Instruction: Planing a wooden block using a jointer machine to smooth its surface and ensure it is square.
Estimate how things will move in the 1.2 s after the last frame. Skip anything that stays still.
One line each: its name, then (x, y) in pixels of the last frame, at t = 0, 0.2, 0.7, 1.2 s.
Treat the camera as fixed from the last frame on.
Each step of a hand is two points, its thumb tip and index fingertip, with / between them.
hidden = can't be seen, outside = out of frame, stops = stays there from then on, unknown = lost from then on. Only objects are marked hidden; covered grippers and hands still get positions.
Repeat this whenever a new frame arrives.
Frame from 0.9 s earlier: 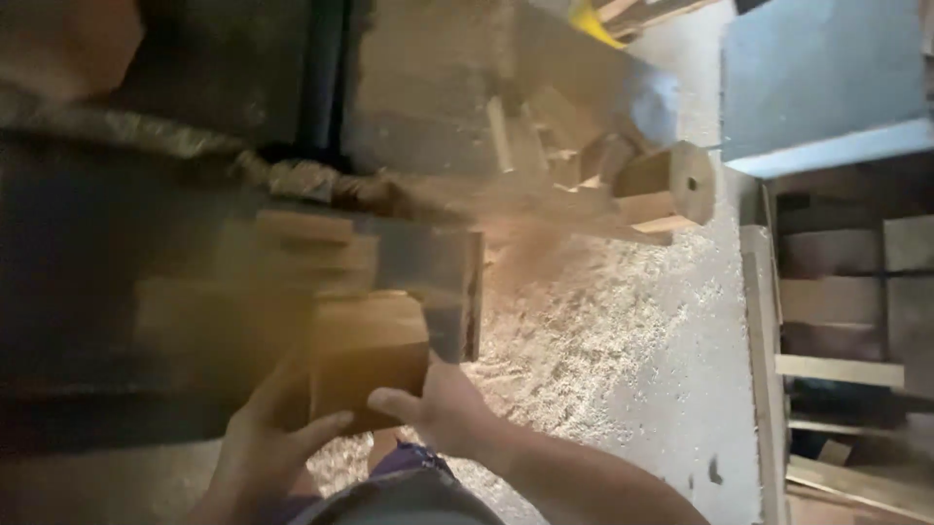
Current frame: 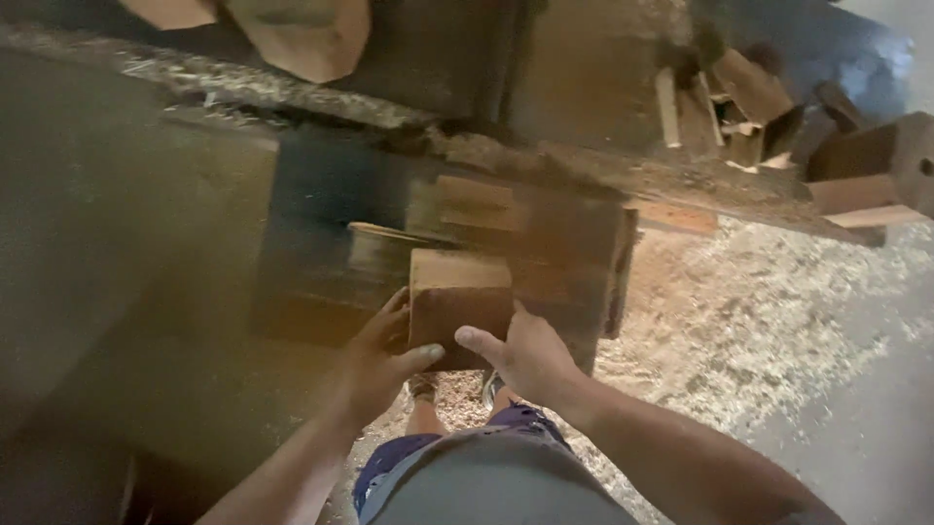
octagonal wooden block: (461, 306) (437, 327) (459, 387) (613, 447)
left hand: (446, 366)/(433, 318) (431, 391)/(413, 333) (450, 475)/(420, 394) outside/(596, 450)
right hand: (456, 326)/(502, 314) (417, 364)/(466, 343) (462, 451)/(451, 434) (606, 483)/(610, 442)

